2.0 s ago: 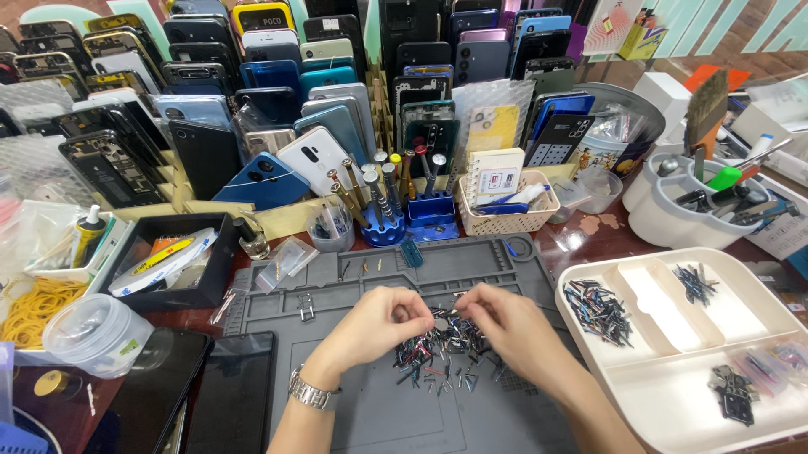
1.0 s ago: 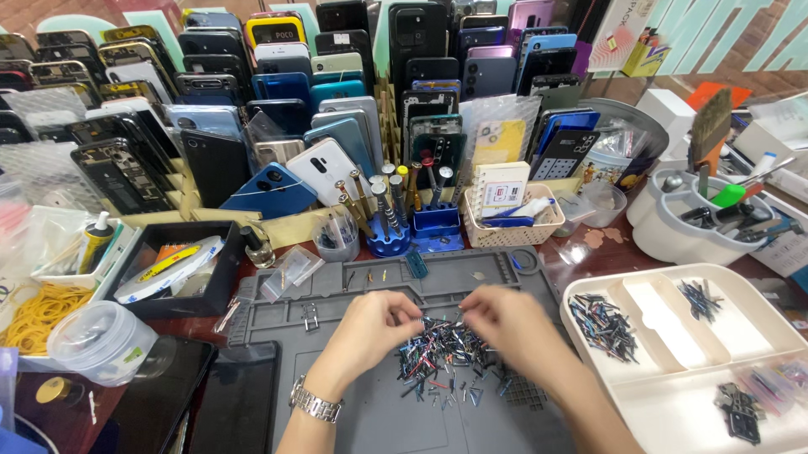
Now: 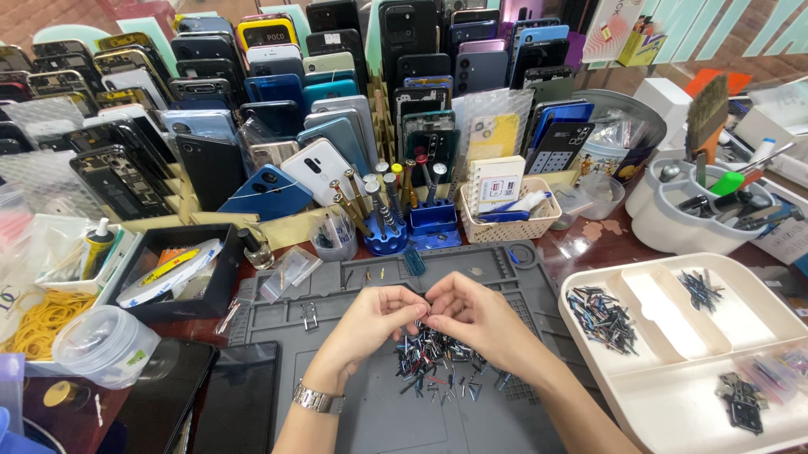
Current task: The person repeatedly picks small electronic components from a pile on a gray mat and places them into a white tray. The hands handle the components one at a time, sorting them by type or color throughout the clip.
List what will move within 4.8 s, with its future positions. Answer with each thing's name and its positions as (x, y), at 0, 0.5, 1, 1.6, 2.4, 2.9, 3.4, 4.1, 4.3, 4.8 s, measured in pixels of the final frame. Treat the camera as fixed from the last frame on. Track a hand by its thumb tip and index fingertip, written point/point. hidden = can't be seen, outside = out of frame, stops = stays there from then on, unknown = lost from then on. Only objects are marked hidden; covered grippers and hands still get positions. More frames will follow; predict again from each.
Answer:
small dark phone buttons: (427, 309) hidden hidden (433, 305) (451, 306) (605, 288) (603, 284) (617, 286) (645, 296) hidden
left hand: (423, 309)/(426, 314) (416, 340)/(416, 333) (426, 345)/(422, 342) (427, 307)/(432, 305) (443, 304)/(449, 302) (594, 290)/(597, 288) (608, 294)/(601, 274) (617, 295)/(604, 274) (652, 308)/(637, 288) (743, 376)/(741, 368)
right hand: (430, 319)/(431, 306) (451, 306)/(454, 304) (447, 310)/(447, 307) (443, 304)/(436, 303) (473, 299)/(465, 299) (622, 296)/(612, 288) (625, 301)/(605, 293) (642, 300)/(623, 291) (665, 309)/(653, 304) (743, 369)/(745, 364)

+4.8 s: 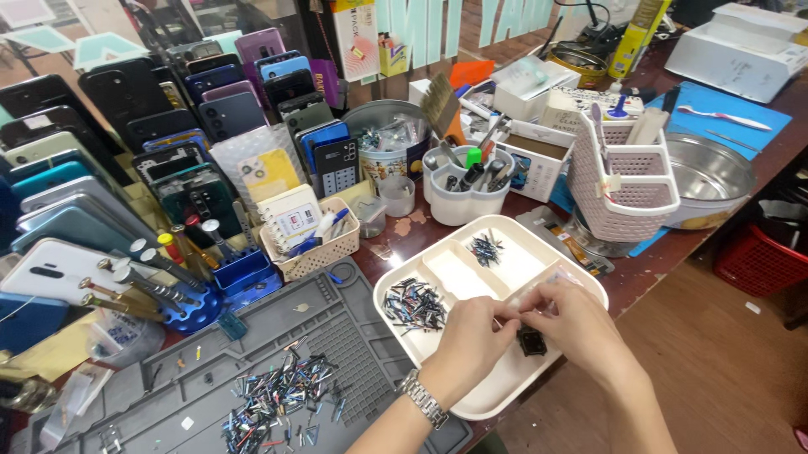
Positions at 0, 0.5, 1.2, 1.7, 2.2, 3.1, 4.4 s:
small dark phone button: hidden hidden hidden hidden hidden (249, 363) (389, 295)
left hand: (517, 325)/(518, 317) (383, 305)/(385, 302) (251, 402)/(242, 397) (245, 403)/(240, 400) (243, 379)/(244, 382) (241, 374)/(250, 366) (382, 305)/(380, 296)
right hand: (522, 316)/(526, 310) (403, 303)/(405, 294) (267, 377)/(263, 373) (266, 403)/(261, 383) (261, 374)/(267, 373) (253, 360)/(256, 362) (393, 299)/(401, 301)

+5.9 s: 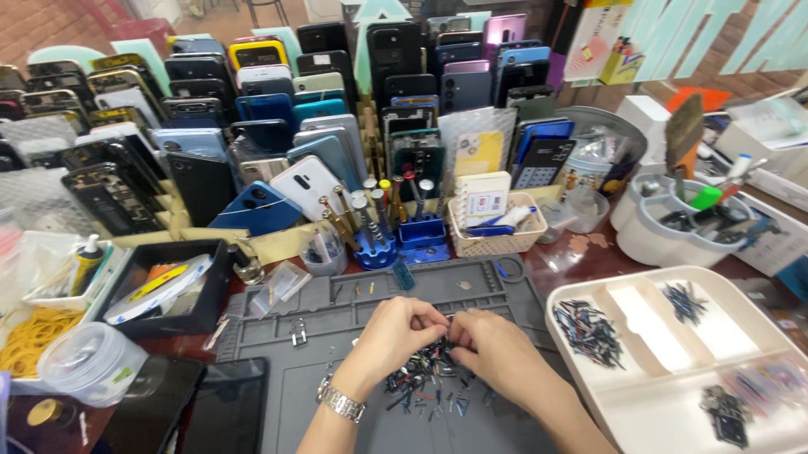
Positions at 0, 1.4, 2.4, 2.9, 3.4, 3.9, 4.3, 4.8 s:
small metallic component: hidden (446, 322) (693, 363) (726, 390) hidden hidden hidden hidden
left hand: (442, 333)/(440, 326) (438, 332)/(436, 331) (690, 367)/(679, 363) (717, 389)/(713, 393) (603, 341)/(596, 332) (442, 323)/(440, 317) (431, 338)/(425, 332) (438, 331)/(430, 322)
right hand: (454, 357)/(458, 338) (455, 335)/(450, 320) (703, 366)/(697, 369) (753, 395)/(753, 388) (616, 331)/(612, 322) (464, 341)/(466, 325) (443, 345)/(447, 333) (444, 322)/(449, 320)

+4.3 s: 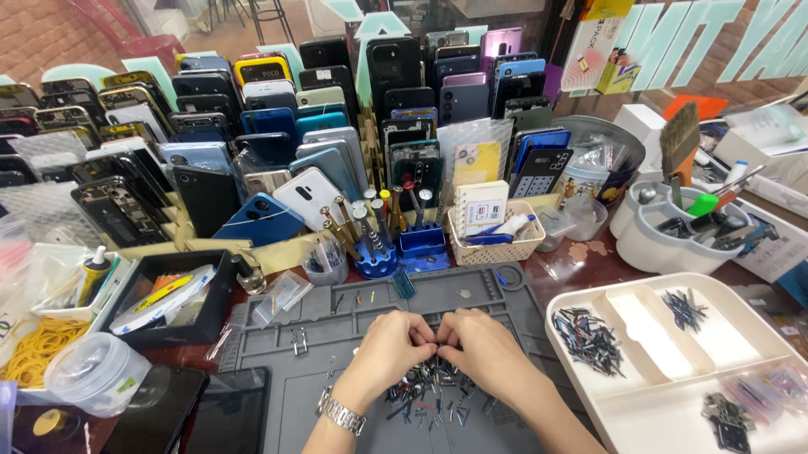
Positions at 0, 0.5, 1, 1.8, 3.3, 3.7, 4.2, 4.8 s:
thin dark phone button: hidden hidden (436, 318) (438, 318) (646, 302) (703, 297) hidden hidden
left hand: (432, 349)/(427, 342) (439, 342)/(431, 332) (429, 318)/(429, 320) (431, 318)/(434, 322) (641, 304)/(634, 304) (691, 294)/(689, 289) (641, 286)/(633, 279) (437, 347)/(432, 338)
right hand: (444, 355)/(448, 343) (445, 332)/(451, 330) (444, 322)/(436, 317) (448, 313)/(443, 310) (658, 308)/(658, 305) (715, 314)/(715, 308) (672, 302)/(668, 293) (469, 351)/(467, 339)

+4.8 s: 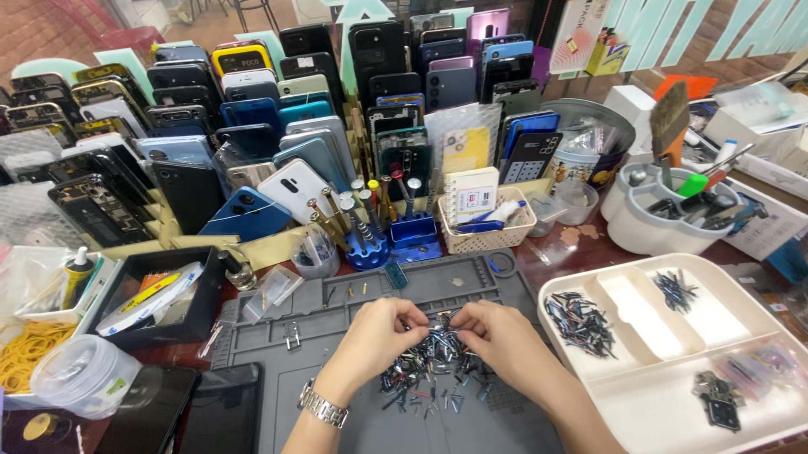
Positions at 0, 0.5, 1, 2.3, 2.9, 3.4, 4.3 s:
left hand: (426, 334)/(421, 325) (413, 341)/(411, 333) (415, 353)/(406, 341) (464, 305)/(466, 307) (543, 291)/(539, 291) (434, 323)/(431, 319) (418, 299)/(447, 302)
right hand: (458, 337)/(456, 325) (439, 351)/(441, 341) (442, 330)/(444, 331) (472, 303)/(467, 303) (596, 302)/(590, 292) (463, 349)/(466, 333) (461, 305)/(451, 301)

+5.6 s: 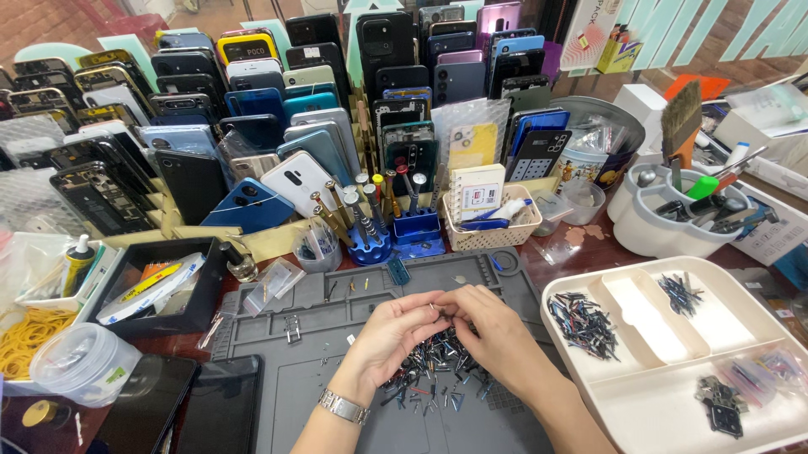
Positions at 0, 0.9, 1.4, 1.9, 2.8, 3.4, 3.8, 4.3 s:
bunch of thin phone buttons: (437, 309) (441, 317) (449, 318) (592, 310) hidden hidden hidden hidden
small black component: hidden hidden hidden hidden hidden hidden (430, 331) (425, 301)
left hand: (432, 309)/(444, 296) (418, 298)/(449, 296) (426, 298)/(462, 300) (589, 308)/(608, 301) (416, 300)/(415, 297) (420, 327)/(418, 319) (420, 341)/(414, 330) (416, 309)/(421, 309)
right hand: (455, 322)/(443, 302) (449, 326)/(442, 305) (460, 323)/(458, 311) (601, 315)/(590, 304) (472, 319)/(468, 312) (457, 317)/(462, 306) (442, 341)/(448, 327) (442, 316)/(437, 303)

